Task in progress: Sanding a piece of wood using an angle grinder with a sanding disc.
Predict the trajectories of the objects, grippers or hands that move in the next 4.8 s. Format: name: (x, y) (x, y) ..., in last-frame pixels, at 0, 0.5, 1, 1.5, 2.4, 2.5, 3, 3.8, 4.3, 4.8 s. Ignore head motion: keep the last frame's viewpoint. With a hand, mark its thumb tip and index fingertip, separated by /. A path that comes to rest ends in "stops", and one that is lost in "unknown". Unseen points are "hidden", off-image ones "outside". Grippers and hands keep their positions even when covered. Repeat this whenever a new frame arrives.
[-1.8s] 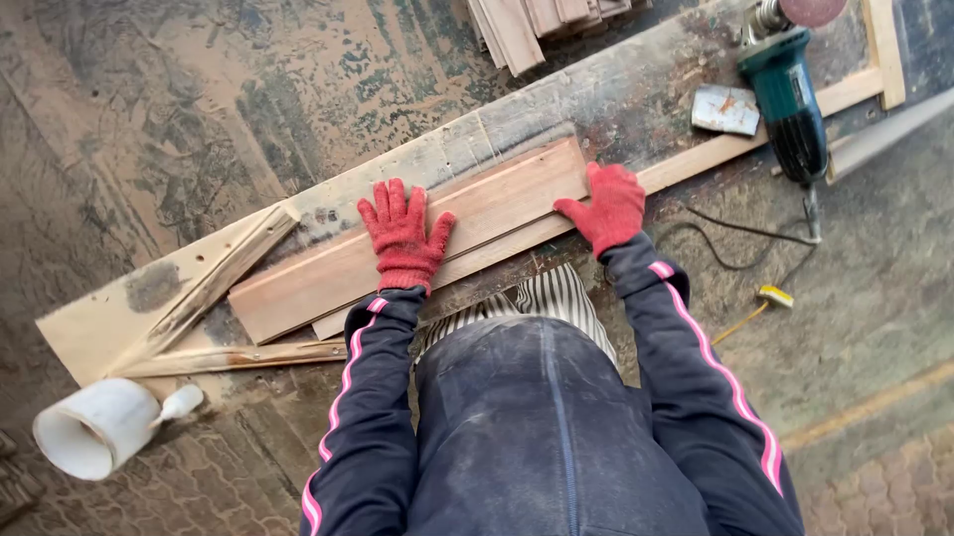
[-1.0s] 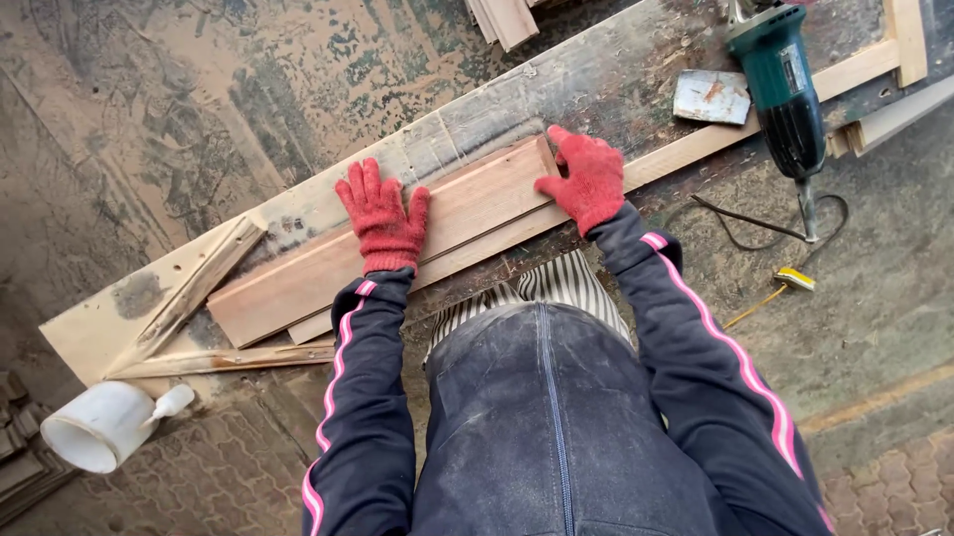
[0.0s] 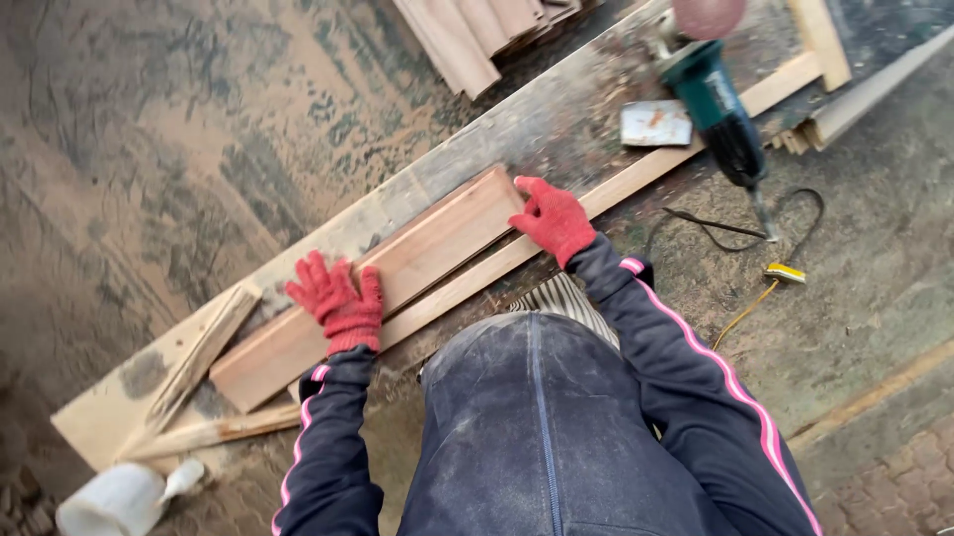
wide reddish wooden plank: (370, 289) (357, 288) (336, 295) stops
teal angle grinder with sanding disc: (710, 92) (663, 88) (715, 130) (621, 309) (527, 511) (522, 523) (387, 449) (344, 356) (321, 370) (317, 375)
left hand: (377, 272)/(345, 263) (523, 192)/(505, 188) (563, 212)/(547, 175) (642, 364)/(637, 298) outside/(528, 524) outside/(538, 525) (406, 479)/(405, 429) (349, 376)/(360, 338) (333, 388)/(344, 351) (316, 380)/(332, 360)
right hand: (512, 221)/(517, 184) (649, 131)/(694, 74) (692, 160)/(695, 131) (563, 348)/(595, 306) outside/(505, 493) outside/(510, 511) (367, 522)/(402, 468) (335, 423)/(374, 386) (310, 443)/(346, 402) (309, 450)/(341, 398)

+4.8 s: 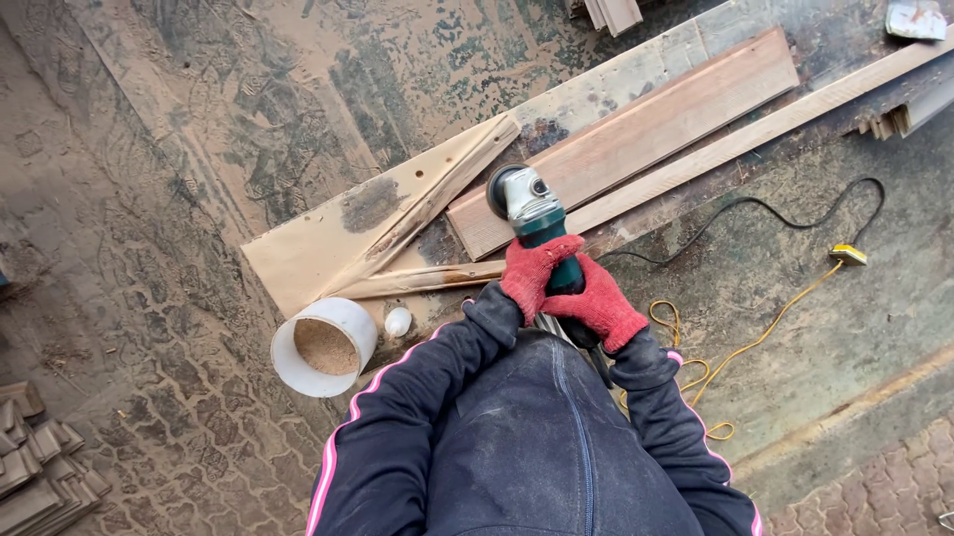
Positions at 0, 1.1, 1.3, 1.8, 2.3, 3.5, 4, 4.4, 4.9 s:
teal angle grinder with sanding disc: (546, 238) (527, 248) (516, 255) (560, 240) (543, 252) (536, 246) (532, 254) (541, 258) (531, 262)
left hand: (560, 236)/(547, 232) (555, 247)/(531, 244) (543, 247)/(521, 248) (600, 246)/(567, 231) (571, 251)/(556, 249) (567, 254)/(544, 244) (565, 258)/(544, 250) (580, 264)/(560, 257) (577, 269)/(551, 265)
right hand: (534, 309)/(555, 269) (525, 321)/(544, 281) (521, 330)/(537, 285) (545, 312)/(567, 279) (540, 329)/(558, 287) (535, 324)/(554, 286) (537, 326)/(553, 284) (545, 333)/(562, 290) (546, 338)/(552, 284)

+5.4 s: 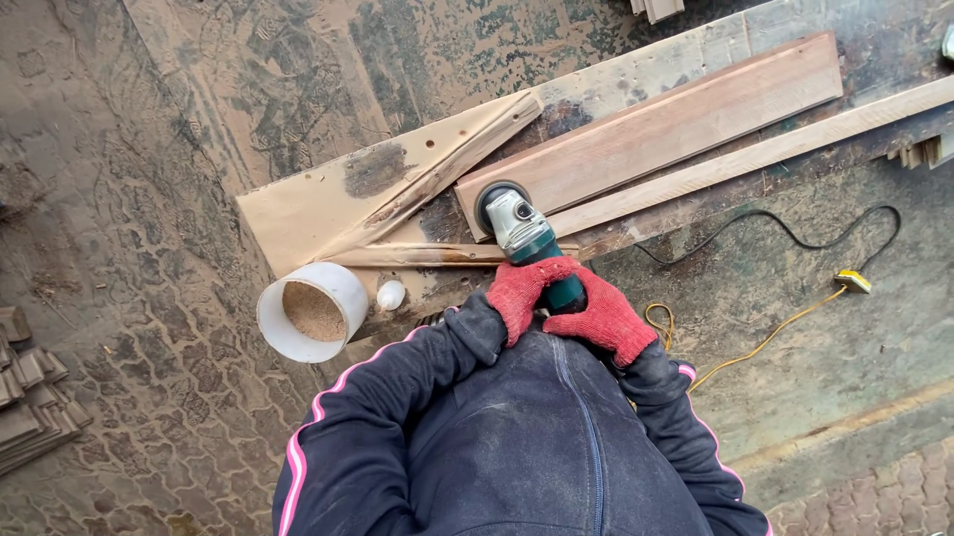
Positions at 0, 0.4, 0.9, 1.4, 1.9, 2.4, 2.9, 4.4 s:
teal angle grinder with sanding disc: (534, 250) (547, 246) (540, 247) (541, 239) (536, 237) (530, 235) (519, 246) (569, 238)
left hand: (578, 261)/(557, 255) (576, 263)/(570, 247) (573, 263)/(564, 253) (569, 246)/(557, 239) (573, 248)/(555, 239) (574, 247)/(553, 239) (560, 251)/(540, 249) (608, 252)/(584, 241)
right hand: (534, 327)/(554, 279) (539, 323)/(563, 279) (533, 320)/(555, 274) (535, 316)/(560, 276) (532, 312)/(559, 276) (529, 312)/(554, 274) (523, 318)/(547, 274) (552, 312)/(577, 276)

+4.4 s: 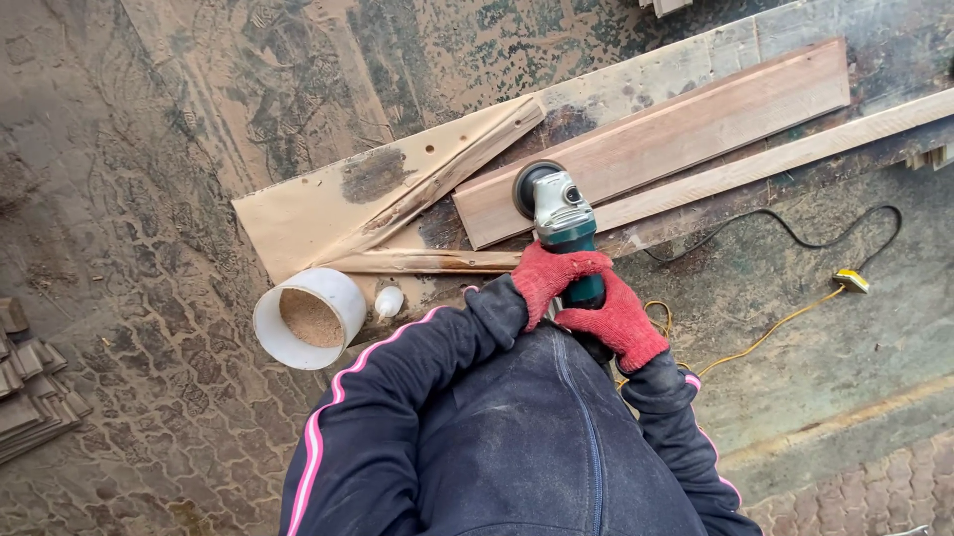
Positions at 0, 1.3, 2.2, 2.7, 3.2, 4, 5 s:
teal angle grinder with sanding disc: (571, 243) (539, 246) (559, 231) (541, 241) (524, 248) (551, 239) (569, 241)
left hand: (611, 258)/(586, 245) (587, 267)/(563, 250) (593, 250)/(568, 232) (589, 256)/(565, 242) (575, 257)/(550, 252) (588, 252)/(568, 241) (612, 263)/(590, 246)
right hand: (553, 317)/(578, 280) (534, 323)/(548, 267) (540, 307)/(567, 262) (526, 314)/(545, 259) (524, 328)/(545, 274) (540, 312)/(564, 272) (559, 321)/(570, 269)

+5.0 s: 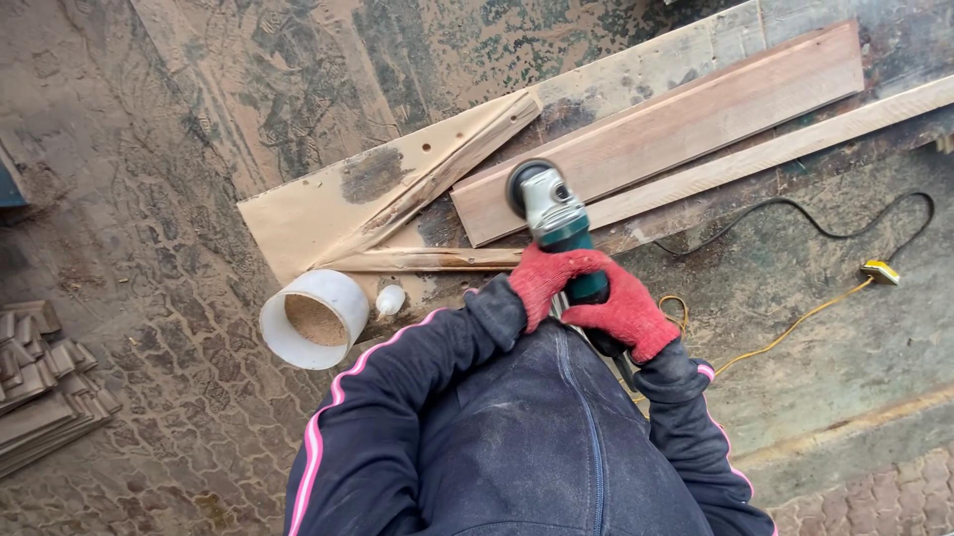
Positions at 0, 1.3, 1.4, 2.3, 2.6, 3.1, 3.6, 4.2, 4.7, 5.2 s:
teal angle grinder with sanding disc: (566, 238) (543, 244) (529, 248) (593, 228) (561, 238) (590, 242) (621, 212) (587, 233) (569, 254) (589, 242)
left hand: (609, 260)/(588, 243) (580, 244)/(562, 241) (569, 247)/(549, 243) (639, 228)/(610, 224) (591, 233)/(571, 234) (639, 246)/(626, 251) (655, 214)/(630, 207) (628, 235)/(606, 229) (613, 284)/(605, 253) (631, 234)/(612, 234)
right hand: (557, 319)/(569, 266) (558, 323)/(568, 265) (553, 327)/(561, 273) (617, 306)/(620, 256) (586, 309)/(592, 262) (609, 312)/(616, 266) (622, 286)/(639, 253) (604, 307)/(616, 265) (594, 322)/(599, 274) (602, 317)/(612, 267)

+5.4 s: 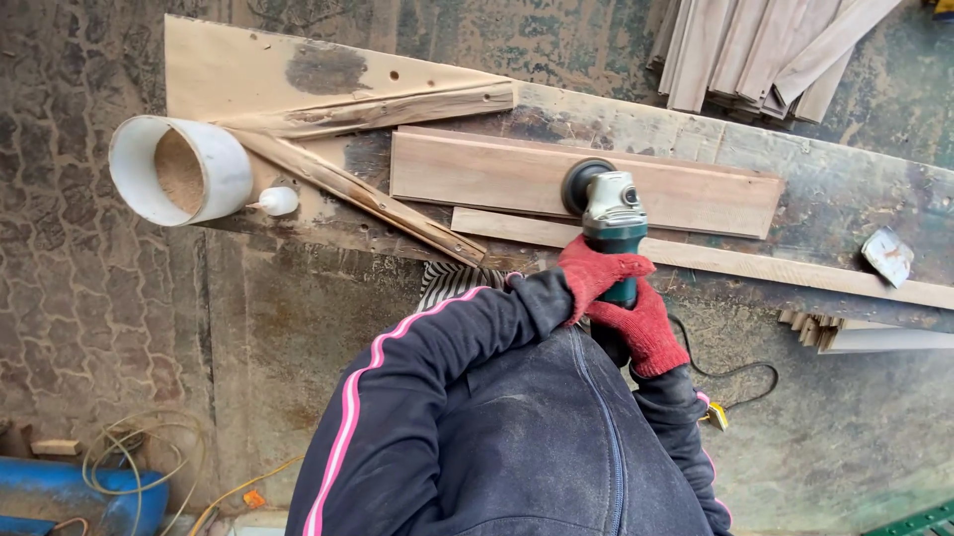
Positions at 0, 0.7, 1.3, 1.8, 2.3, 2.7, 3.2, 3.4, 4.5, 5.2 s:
teal angle grinder with sanding disc: (614, 241) (506, 200) (626, 222) (485, 214) (584, 222) (529, 229) (562, 225) (593, 223) (524, 205) (634, 229)
left hand: (640, 257)/(621, 240) (541, 203)/(525, 216) (651, 242)/(630, 224) (521, 225)/(503, 217) (614, 242)/(594, 220) (568, 244)/(549, 233) (595, 241)/(575, 232) (624, 242)/(603, 226) (555, 214)/(534, 205) (659, 250)/(635, 231)
right hand: (580, 311)/(607, 289) (492, 274)/(521, 240) (588, 289)/(613, 274) (475, 287)/(502, 251) (557, 289)/(582, 272) (515, 303)/(540, 272) (539, 294)/(564, 270) (566, 292)/(589, 276) (507, 278)/(532, 248) (599, 291)/(620, 278)

